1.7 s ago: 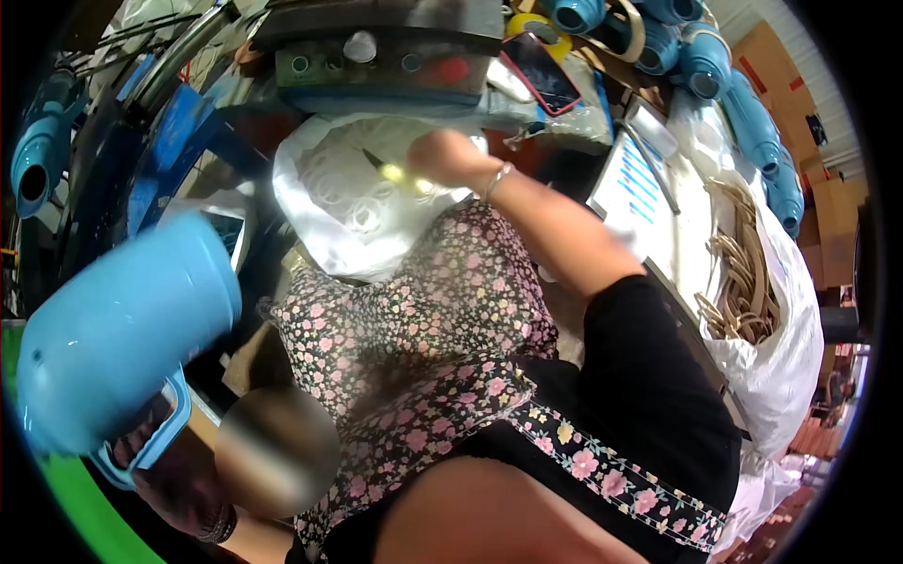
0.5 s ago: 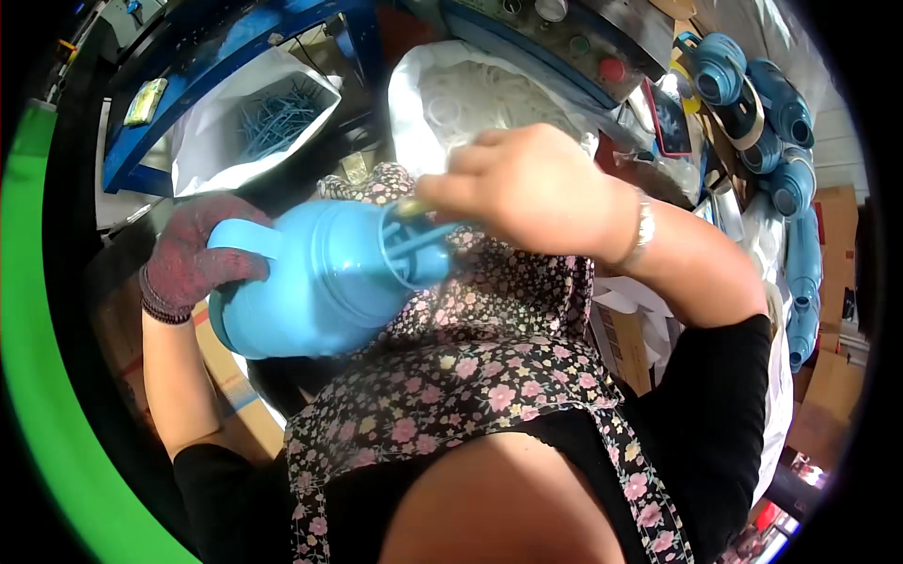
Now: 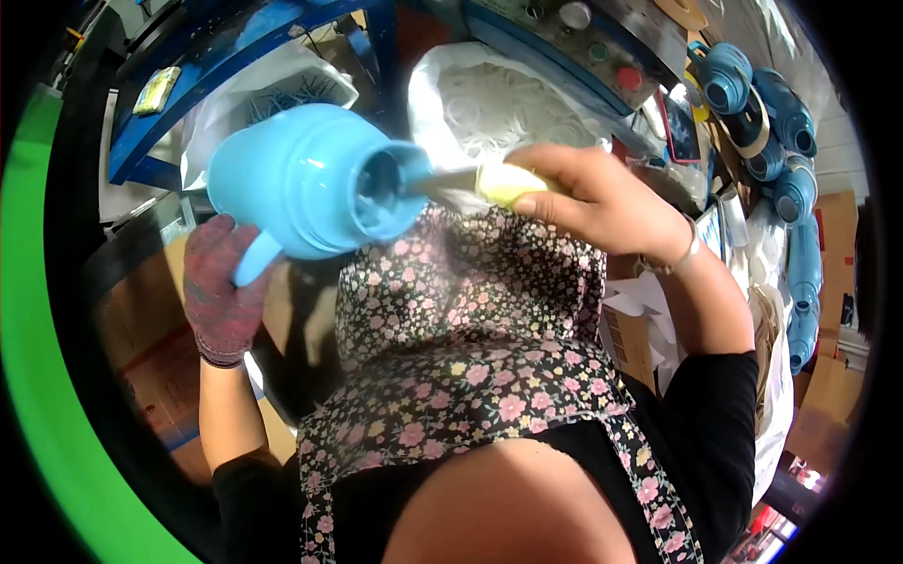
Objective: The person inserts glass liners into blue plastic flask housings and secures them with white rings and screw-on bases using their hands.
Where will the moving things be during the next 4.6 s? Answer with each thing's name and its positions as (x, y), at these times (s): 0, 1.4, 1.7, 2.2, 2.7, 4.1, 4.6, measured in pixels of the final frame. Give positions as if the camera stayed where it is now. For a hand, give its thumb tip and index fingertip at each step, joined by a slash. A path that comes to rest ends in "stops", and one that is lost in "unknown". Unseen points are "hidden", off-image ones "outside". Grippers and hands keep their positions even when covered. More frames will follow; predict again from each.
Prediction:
blue plastic flask housing: (308, 180) (480, 261) (564, 294) (645, 431) (637, 354) outside hidden
blue plastic flask housing: outside outside outside outside outside (157, 224) (179, 259)
yellow-handled knife: (487, 180) hidden hidden hidden (548, 144) stops
white sealing ring: hidden (515, 104) (673, 155) hidden hidden hidden hidden
left hand: (274, 258)/(249, 230) (413, 169)/(402, 130) (605, 252)/(608, 207) (590, 370)/(603, 293) (604, 389)/(643, 356) (126, 369)/(115, 364) (125, 369)/(121, 347)
right hand: (517, 210)/(502, 183) (536, 156)/(527, 135) (645, 228)/(625, 197) (618, 387)/(622, 353) (675, 410)/(688, 394) outside unknown

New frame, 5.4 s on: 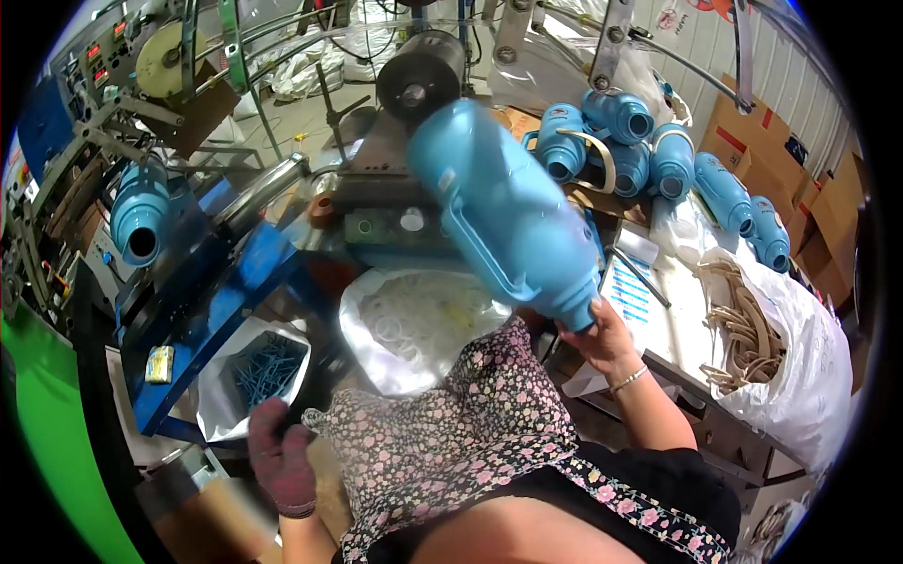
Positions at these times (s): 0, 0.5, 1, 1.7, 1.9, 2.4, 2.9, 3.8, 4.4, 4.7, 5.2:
blue plastic flask housing: (508, 211) (415, 86) (410, 110) (410, 110) (410, 110) (410, 110) (410, 110) (410, 110) (410, 110) (410, 110) hidden
blue plastic flask housing: hidden hidden outside outside outside outside outside outside outside outside (239, 469)
left hand: (301, 430)/(278, 404) (366, 407)/(353, 391) (359, 411)/(347, 396) (376, 424)/(368, 409) (379, 416)/(372, 402) (371, 419)/(367, 406) (380, 414)/(375, 403) (340, 435)/(332, 429) outside outside (224, 537)/(208, 521)
right hand: (592, 298)/(575, 289) (404, 117)/(393, 133) (416, 206)/(406, 230) (529, 367)/(526, 381) (566, 426)/(535, 432) (668, 532)/(644, 541) (686, 543)/(673, 552) outside (390, 563)/outside (346, 517)/(325, 527) (405, 483)/(398, 461)

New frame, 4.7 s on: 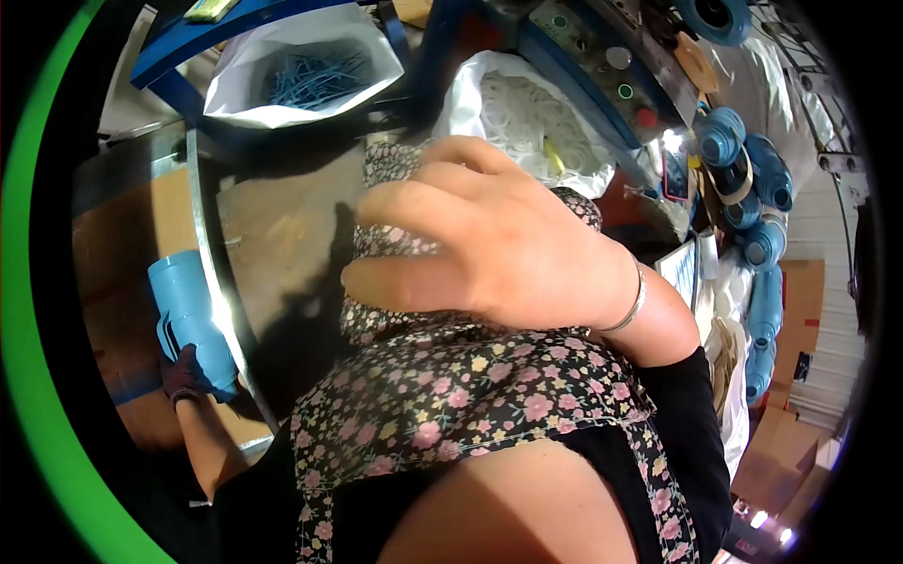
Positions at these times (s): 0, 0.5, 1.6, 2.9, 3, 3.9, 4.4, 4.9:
blue plastic flask housing: (193, 321) (236, 147) (713, 234) (372, 61) (274, 64) (429, 198) (475, 120) (422, 66)
yellow-handled knife: (552, 155) (552, 155) (552, 155) (552, 155) (552, 155) (527, 155) (507, 209) (480, 134)
blue plastic sprue stick: hidden hidden hidden hidden hidden (464, 196) (504, 224) (428, 110)
left hand: (188, 346)/(180, 341) (150, 242)/(143, 212) (573, 286)/(564, 242) (173, 130)/(212, 101) (115, 145)/(118, 95) (286, 194)/(292, 144) (350, 200)/(358, 164) (287, 134)/(293, 96)
right hand: (419, 278)/(375, 279) (506, 274)/(514, 241) (671, 264)/(673, 251) (522, 100)/(508, 86) (531, 126)/(536, 123) (575, 176)/(557, 146) (534, 220)/(521, 202) (538, 145)/(521, 131)

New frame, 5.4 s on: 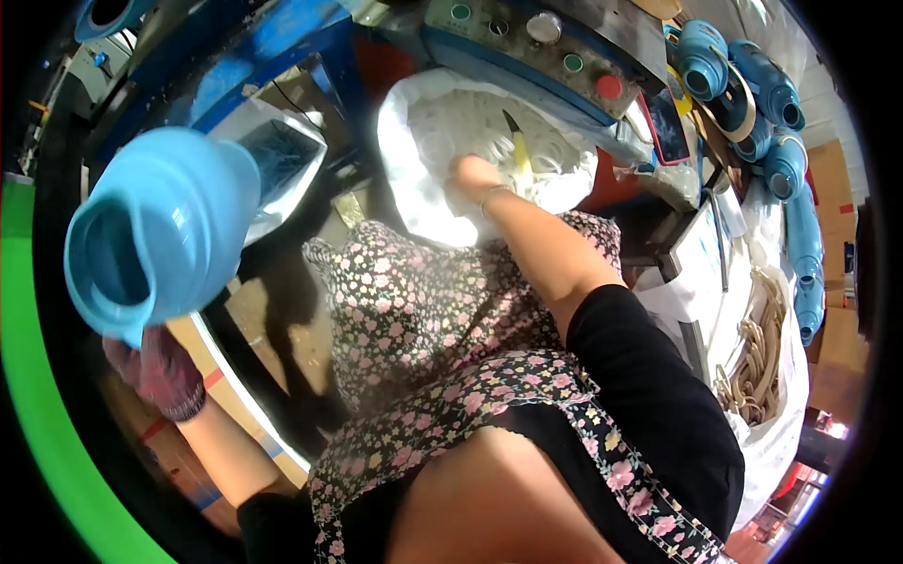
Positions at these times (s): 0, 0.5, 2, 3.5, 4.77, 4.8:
blue plastic flask housing: (110, 14) (110, 14) (110, 14) (188, 301) (669, 195) (680, 201)
blue plastic flask housing: (162, 226) (406, 311) (575, 463) outside (76, 64) (76, 64)
left hand: (144, 317)/(116, 309) (296, 387)/(276, 314) (567, 374)/(583, 350) (164, 423)/(144, 415) outside outside
right hand: (454, 184)/(456, 173) (549, 174)/(537, 158) (657, 445)/(656, 438) outside (698, 365)/(690, 307) (707, 373)/(696, 307)

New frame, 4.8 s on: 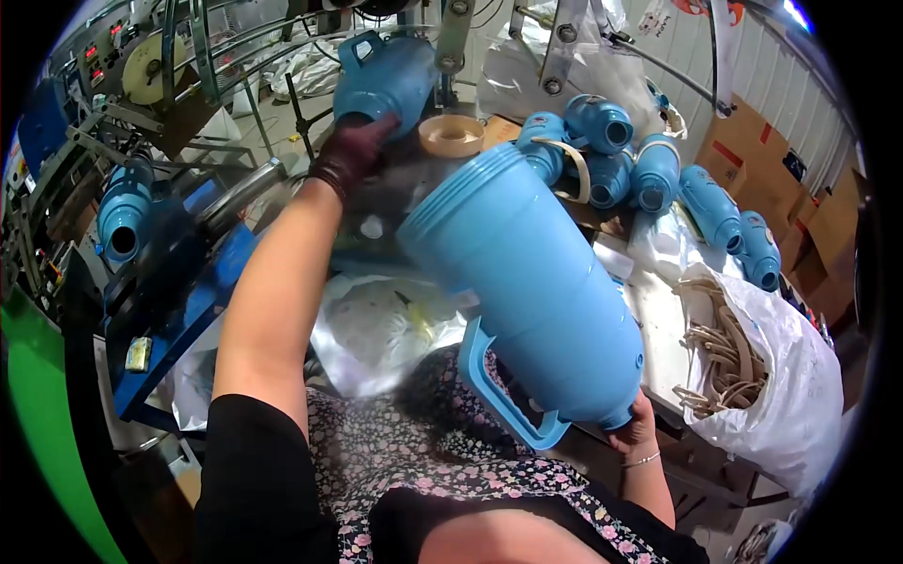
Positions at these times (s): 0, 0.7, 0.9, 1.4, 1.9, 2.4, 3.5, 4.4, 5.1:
blue plastic flask housing: (528, 289) (368, 137) (402, 86) (396, 92) stops
blue plastic flask housing: (387, 82) (294, 442) (297, 434) (312, 410) (371, 403) (349, 407) (405, 414) (401, 431) (651, 291)
beige curved carry handle: hidden hidden hidden hidden hidden (697, 286) (327, 255) (353, 258) (630, 284)
left hand: (389, 122)/(379, 134) (182, 469)/(181, 442) (182, 465)/(180, 433) (177, 384)/(175, 357) (271, 383)/(275, 354) (249, 406)/(243, 375) (389, 470)/(382, 428) (330, 393)/(327, 374) (321, 337)/(336, 327)
right hand: (634, 395)/(609, 355) (379, 188)/(357, 192) (410, 102)/(381, 111) (600, 311)/(600, 313) (736, 351)/(737, 347) (716, 304)/(720, 297) (376, 304)/(375, 297) (420, 473)/(408, 369) (686, 355)/(677, 350)

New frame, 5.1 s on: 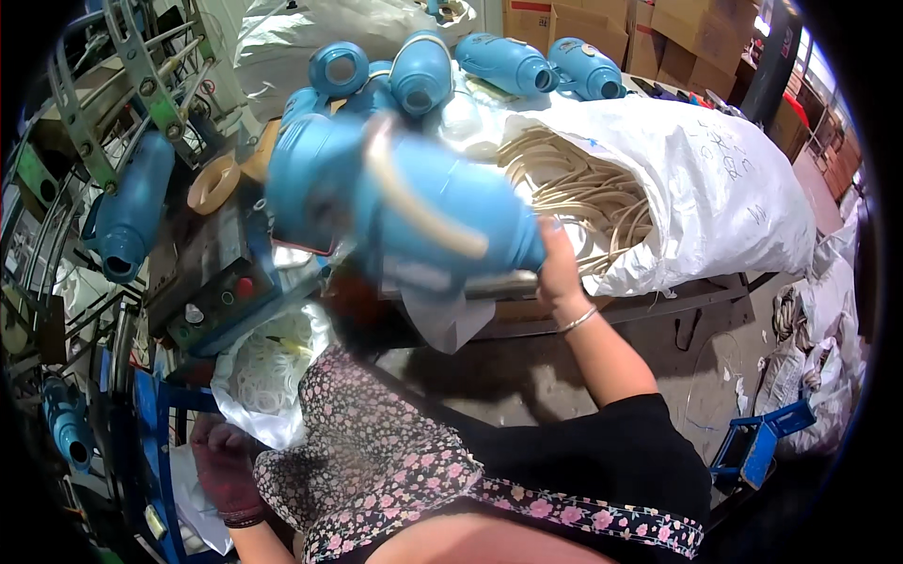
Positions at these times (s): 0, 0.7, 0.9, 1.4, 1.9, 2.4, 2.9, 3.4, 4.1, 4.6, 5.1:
blue plastic flask housing: (409, 204) (444, 76) stops
blue plastic flask housing: hidden hidden outside outside outside outside (186, 486) hidden (118, 491) (184, 446) (198, 491)
beige curved carry handle: (409, 204) (449, 28) stops
blue and white label sticker: hidden hidden hidden hidden hidden hidden hidden hidden (208, 450) (235, 474) hidden
left hand: (196, 435)/(201, 420) (237, 521)/(233, 505) (268, 523)/(261, 520) outside outside outside (251, 563)/(226, 542) (272, 507)/(266, 480) (275, 496)/(271, 476) (279, 537)/(265, 517) outside
right hand: (532, 224)/(522, 223) (407, 201)/(415, 185) (360, 292)/(357, 277) (334, 308)/(339, 300) (325, 337)/(326, 332) (323, 384)/(321, 375) (462, 258)/(457, 242) (415, 281)/(402, 269) (210, 446)/(203, 424) (254, 395)/(252, 409) (233, 454)/(209, 441)

